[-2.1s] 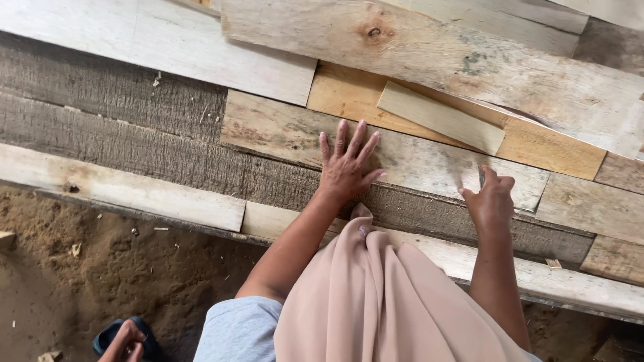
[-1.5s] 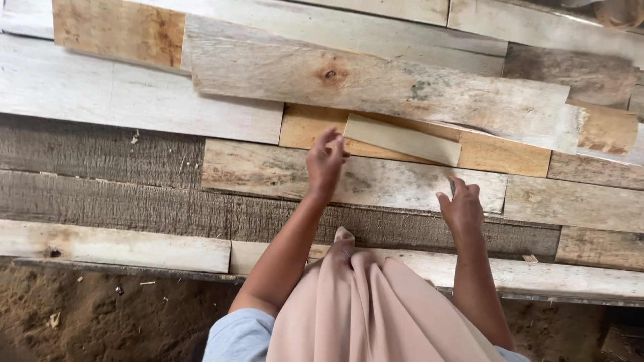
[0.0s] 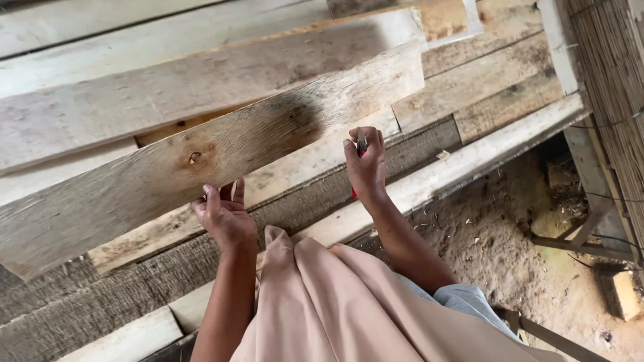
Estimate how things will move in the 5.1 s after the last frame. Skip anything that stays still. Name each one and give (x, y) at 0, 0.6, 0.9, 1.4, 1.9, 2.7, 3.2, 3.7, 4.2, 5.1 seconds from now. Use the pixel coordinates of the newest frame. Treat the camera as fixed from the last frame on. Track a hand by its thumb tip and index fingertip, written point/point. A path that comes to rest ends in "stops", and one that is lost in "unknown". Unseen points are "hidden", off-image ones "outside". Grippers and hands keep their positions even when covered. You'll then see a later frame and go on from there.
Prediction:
long pale veneer strip with a brown knot: (226, 151) (282, 206) (294, 210) (307, 208) (281, 156) (184, 152) (180, 147) (213, 194) (208, 199) (213, 197)
tan veneer strip with dark speckles: (257, 186) (257, 186) (257, 186) (257, 186) (257, 186) (254, 180) (306, 218) (309, 239) stops
red utility knife: (359, 161) (389, 159) (386, 166) (385, 169) (359, 200) (295, 162) (310, 189) (346, 179) (345, 166) (345, 164)
left hand: (206, 190)/(200, 186) (251, 236)/(246, 237) (262, 242)/(258, 244) (274, 241)/(269, 244) (230, 222)/(227, 223) (154, 210)/(150, 206) (156, 205)/(153, 204) (190, 231)/(184, 231) (175, 241)/(173, 242) (180, 235)/(180, 238)
right hand: (349, 141)/(354, 135) (383, 164)/(386, 153) (382, 172)/(382, 160) (383, 177)/(383, 165) (338, 196)/(331, 190) (275, 178)/(263, 150) (311, 195)/(305, 193) (330, 182)/(329, 178) (338, 172)/(340, 157) (337, 173)/(340, 155)

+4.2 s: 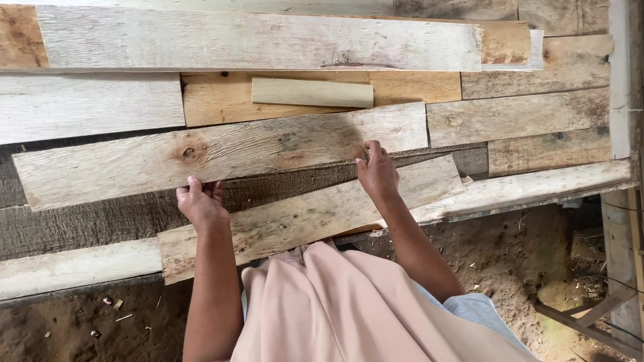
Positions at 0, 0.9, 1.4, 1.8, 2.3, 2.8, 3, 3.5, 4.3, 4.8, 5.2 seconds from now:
long pale veneer strip with a brown knot: (229, 151) (235, 152) (249, 147) (254, 146) (247, 147) (241, 146) stops
tan veneer strip with dark speckles: (312, 216) (312, 216) (312, 216) (312, 216) (312, 216) (314, 215) (315, 215) (342, 187) (408, 166) (395, 167) (365, 173)
red utility knife: (367, 159) (368, 158) (370, 157) (370, 155) (370, 155) (375, 179) (386, 184) (419, 197) (481, 222) (450, 193) (431, 200)
left hand: (189, 179)/(187, 181) (195, 177)/(194, 180) (198, 176)/(200, 177) (195, 172)/(204, 178) (280, 184)/(274, 172) (330, 242)/(338, 196) (329, 233)/(340, 207) (329, 200)/(346, 181) (387, 184)/(406, 164) (370, 173)/(394, 147) (377, 186)/(385, 149)
right hand: (358, 162)/(365, 149) (358, 164)/(365, 148) (360, 162)/(367, 147) (362, 162)/(369, 147) (361, 162)/(368, 147) (367, 182)/(371, 168) (378, 187)/(382, 174) (466, 183)/(469, 181) (447, 202)/(441, 192) (457, 159)/(461, 166) (438, 171)/(439, 179)

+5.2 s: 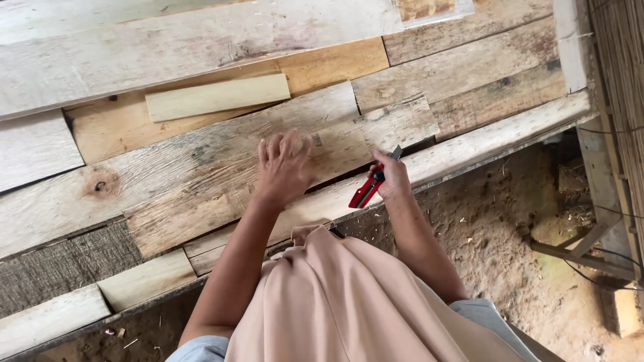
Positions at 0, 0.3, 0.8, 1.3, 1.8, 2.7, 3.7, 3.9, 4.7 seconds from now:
red utility knife: (373, 182) (382, 187) (409, 192) (411, 186) (412, 185) (417, 182) (420, 173) (418, 159) (381, 136)
left hand: (311, 181)/(309, 140) (312, 194)/(312, 152) (307, 178)/(314, 147) (309, 170)/(315, 141) (306, 157)/(322, 142) (313, 152)/(323, 141) (324, 171)/(316, 146) stops
right hand: (374, 151)/(378, 158) (382, 158)/(387, 164) (409, 167)/(413, 162) (407, 166)/(410, 159) (404, 164)/(410, 158) (407, 162)/(413, 152) (407, 162)/(419, 151) (406, 163)/(417, 151) (373, 147)/(373, 123)

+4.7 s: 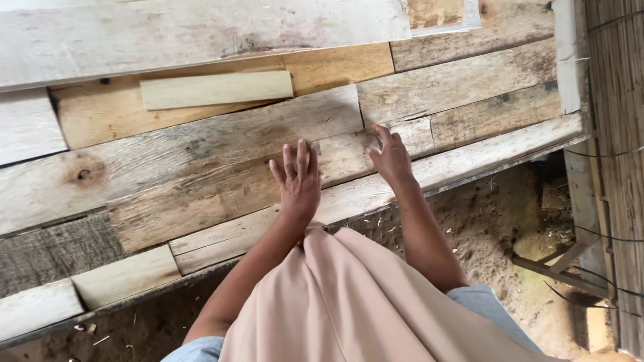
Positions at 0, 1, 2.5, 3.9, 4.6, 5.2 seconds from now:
red utility knife: (380, 143) (375, 129) (422, 151) (397, 145) stops
left hand: (319, 176)/(314, 149) (331, 169)/(317, 144) (373, 148)/(368, 128) (318, 159)/(305, 143) (309, 156)/(284, 147) (306, 157)/(285, 148)
right hand: (371, 153)/(373, 129) (376, 147)/(366, 123) (427, 156)/(427, 156) (390, 166)/(386, 133) stops

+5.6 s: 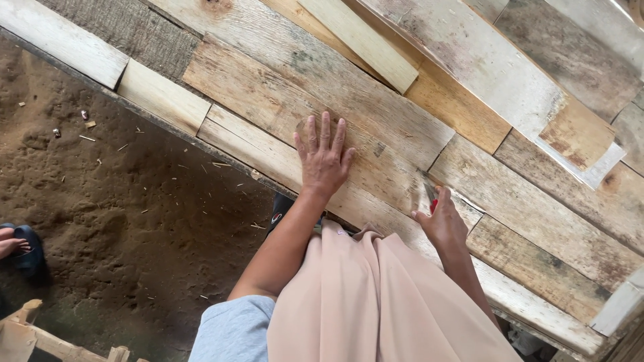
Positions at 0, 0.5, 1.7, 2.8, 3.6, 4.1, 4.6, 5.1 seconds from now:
long pale veneer strip with a brown knot: (285, 55) (285, 55) (285, 55) (267, 37) (213, 39) (204, 31) (168, 36) (162, 43)
tan veneer strip with dark speckles: (328, 144) (328, 144) (353, 139) (431, 29) (430, 40) (432, 38) (441, 29) (286, 54)
red utility knife: (434, 204) (427, 184) (441, 174) (504, 110) (446, 127) (456, 136) (466, 137) (362, 144)
left hand: (352, 149)/(344, 120) (358, 151)/(343, 120) (345, 148)/(319, 119) (305, 96)/(301, 101) (271, 109)/(265, 108) (252, 111)/(248, 110) (211, 104)/(193, 95) (286, 69)/(289, 75)
right hand: (414, 215)/(437, 190) (414, 189)/(427, 172) (432, 175)/(437, 170) (491, 113)/(505, 93) (434, 133)/(441, 117) (449, 139)/(460, 126) (464, 130)/(466, 124) (350, 128)/(350, 121)

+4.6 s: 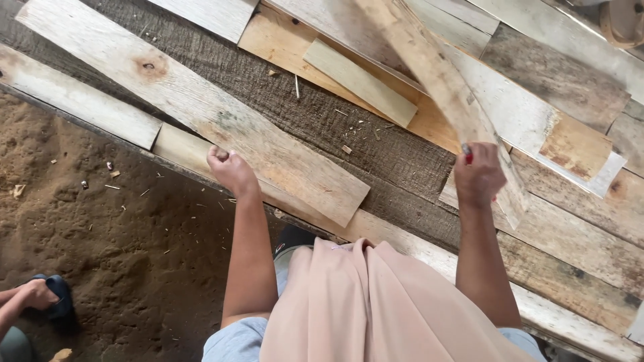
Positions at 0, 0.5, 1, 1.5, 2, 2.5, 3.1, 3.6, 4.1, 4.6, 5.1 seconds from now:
long pale veneer strip with a brown knot: (196, 101) (191, 107) (191, 107) (191, 107) (191, 107) (191, 107) (191, 107) (191, 107) (191, 107) (191, 107) (178, 95)
tan veneer strip with dark speckles: (435, 70) (300, 106) (294, 106) (286, 97) (289, 100) (289, 101) (290, 101) (297, 104) (298, 105) (298, 103) (299, 87)
red utility knife: (471, 161) (375, 177) (380, 181) (387, 174) (403, 182) (405, 184) (404, 178) (368, 150) (339, 128) (343, 138) (363, 130)
left hand: (235, 154)/(219, 148) (301, 120)/(303, 123) (299, 127)/(295, 130) (296, 123)/(291, 124) (296, 131)/(287, 125) (295, 126)/(286, 123) (309, 127)/(302, 91) (321, 130)/(311, 94) (280, 110)/(271, 119) (278, 117)/(268, 125) (258, 101)/(258, 103)
right hand: (468, 155)/(469, 149) (362, 165)/(361, 158) (368, 174)/(366, 154) (373, 165)/(372, 150) (394, 175)/(399, 154) (392, 172)/(401, 152) (391, 169)/(399, 152) (358, 149)/(367, 132) (324, 130)/(339, 113) (319, 141)/(337, 113) (352, 116)/(348, 110)

